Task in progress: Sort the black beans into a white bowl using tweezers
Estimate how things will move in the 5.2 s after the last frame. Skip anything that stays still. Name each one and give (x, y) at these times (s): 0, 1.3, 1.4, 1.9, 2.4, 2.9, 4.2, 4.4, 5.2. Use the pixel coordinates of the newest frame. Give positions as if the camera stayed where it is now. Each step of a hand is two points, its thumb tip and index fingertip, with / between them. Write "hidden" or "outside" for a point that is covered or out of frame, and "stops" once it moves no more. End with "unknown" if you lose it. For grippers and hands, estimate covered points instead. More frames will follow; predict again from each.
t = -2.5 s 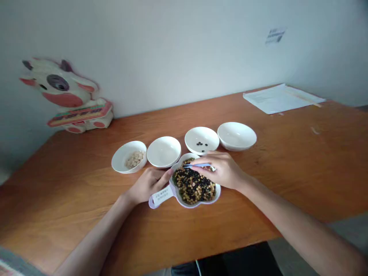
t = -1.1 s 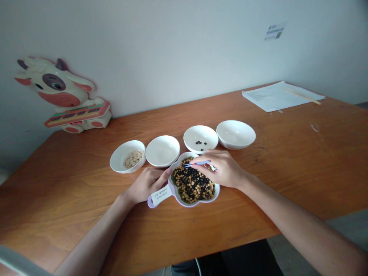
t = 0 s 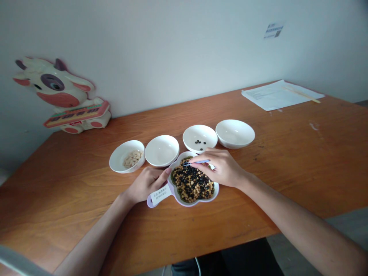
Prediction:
blue tweezers: (197, 163) (202, 155) (202, 156) (200, 159) (212, 146) (212, 145) (198, 159) stops
right hand: (193, 166)/(190, 164) (200, 157)/(198, 157) (198, 159)/(197, 159) (195, 161)/(194, 161) (206, 149)/(202, 146) (206, 148)/(203, 144) (192, 164)/(191, 161) (193, 162)/(192, 159) (195, 163)/(192, 162)

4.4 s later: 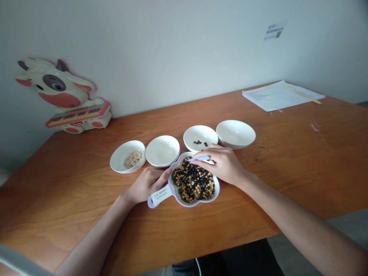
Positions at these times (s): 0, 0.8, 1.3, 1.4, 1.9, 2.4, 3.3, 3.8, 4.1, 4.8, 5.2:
blue tweezers: (199, 159) (200, 161) (201, 163) (201, 163) (202, 162) (205, 156) (213, 148) (206, 153) (206, 154) (206, 153) (210, 152)
right hand: (194, 162)/(193, 159) (196, 163)/(193, 163) (199, 164)/(195, 164) (199, 164)/(196, 165) (197, 163)/(194, 163) (200, 158)/(197, 158) (205, 149)/(208, 151) (200, 154)/(202, 154) (199, 154)/(202, 155) (199, 154)/(200, 156) (203, 152)/(204, 153)

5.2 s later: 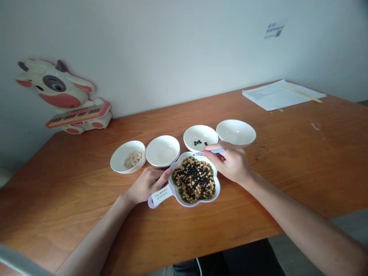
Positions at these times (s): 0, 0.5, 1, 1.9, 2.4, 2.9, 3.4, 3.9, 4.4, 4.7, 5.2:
blue tweezers: (210, 152) (220, 143) (218, 150) (215, 147) (209, 148) (206, 149) (205, 151) (206, 151) stops
right hand: (203, 152)/(204, 153) (211, 143)/(213, 144) (206, 150)/(205, 151) (207, 149)/(203, 145) (205, 150)/(215, 159) stops

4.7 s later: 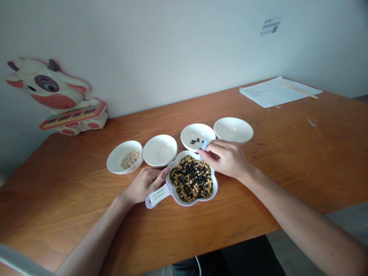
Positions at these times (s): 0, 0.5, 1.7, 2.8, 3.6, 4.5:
blue tweezers: (204, 150) (205, 149) (210, 143) (198, 155) (197, 155) (219, 136)
right hand: (200, 151)/(212, 160) (202, 150)/(213, 159) (205, 146)/(208, 152) (195, 158)/(193, 158) (194, 158)/(194, 160) (210, 139)/(206, 141)

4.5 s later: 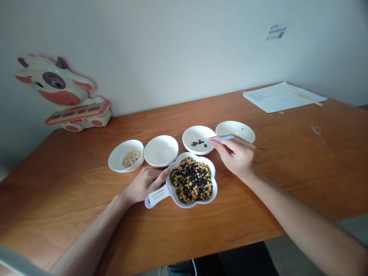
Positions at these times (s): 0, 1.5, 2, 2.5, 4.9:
blue tweezers: (221, 139) (237, 103) (238, 113) (244, 117) (242, 134)
right hand: (212, 142)/(208, 144) (231, 105)/(237, 112) (236, 119)/(238, 120) (244, 125)/(247, 125) (254, 135)/(254, 128)

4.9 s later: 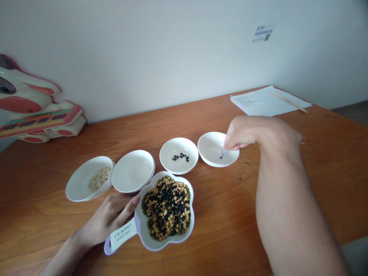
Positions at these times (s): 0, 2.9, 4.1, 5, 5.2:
blue tweezers: (224, 151) (216, 148) (219, 133) (185, 162) (180, 171)
black bean: (221, 158) (213, 153) (209, 143) hidden hidden
right hand: (237, 152)/(237, 145) (227, 148)/(225, 148) (223, 141)/(221, 141) (185, 166)/(190, 172) (181, 174)/(189, 180)

